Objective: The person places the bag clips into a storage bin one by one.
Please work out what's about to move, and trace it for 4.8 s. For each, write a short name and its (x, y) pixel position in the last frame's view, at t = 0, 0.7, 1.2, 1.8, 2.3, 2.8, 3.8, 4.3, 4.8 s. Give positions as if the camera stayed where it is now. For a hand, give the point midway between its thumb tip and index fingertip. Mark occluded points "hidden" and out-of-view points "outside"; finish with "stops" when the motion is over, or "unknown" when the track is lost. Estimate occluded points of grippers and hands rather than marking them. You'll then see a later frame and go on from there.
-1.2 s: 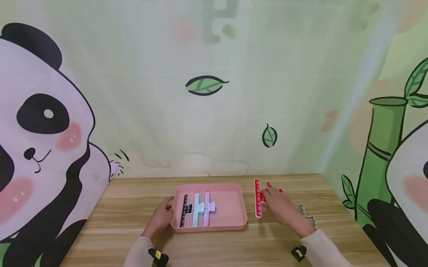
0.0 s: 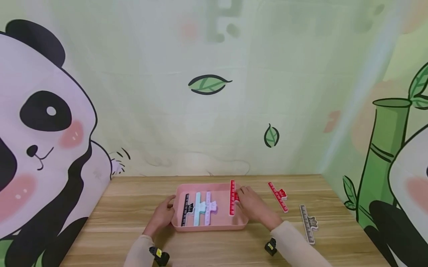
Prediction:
red bag clip: (233, 197) (223, 204) (219, 207) stops
right hand: (231, 191) (222, 196) (219, 199) (217, 199) (220, 197) (236, 195) (290, 202) (303, 212) (302, 216)

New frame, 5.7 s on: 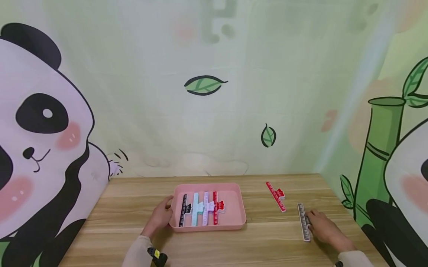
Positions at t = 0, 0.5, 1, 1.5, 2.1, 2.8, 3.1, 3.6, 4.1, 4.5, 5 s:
gray bag clip: (304, 222) (304, 222) (296, 215) (277, 206) (259, 199) (244, 198) (238, 199) (231, 203) (228, 207) stops
right hand: (297, 213) (297, 213) (290, 207) (272, 198) (255, 192) (242, 190) (236, 191) (229, 195) (226, 198) stops

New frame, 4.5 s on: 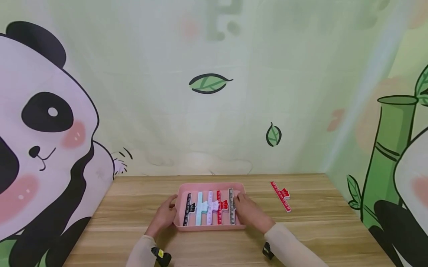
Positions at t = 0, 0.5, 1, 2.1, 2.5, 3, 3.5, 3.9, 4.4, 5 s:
right hand: (230, 197) (229, 200) (227, 201) (235, 191) (247, 188) (265, 184) (274, 185) (277, 186) (276, 189) (274, 189)

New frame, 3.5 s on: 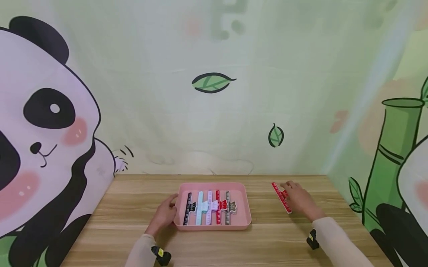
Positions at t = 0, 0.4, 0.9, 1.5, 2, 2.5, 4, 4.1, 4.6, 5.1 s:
red bag clip: (282, 197) (282, 197) (282, 197) (282, 198) (282, 199) (284, 199) (273, 195) (272, 193) (265, 189) (253, 191)
right hand: (275, 186) (278, 187) (277, 190) (275, 189) (276, 191) (279, 192) (269, 188) (268, 186) (260, 183) (250, 184)

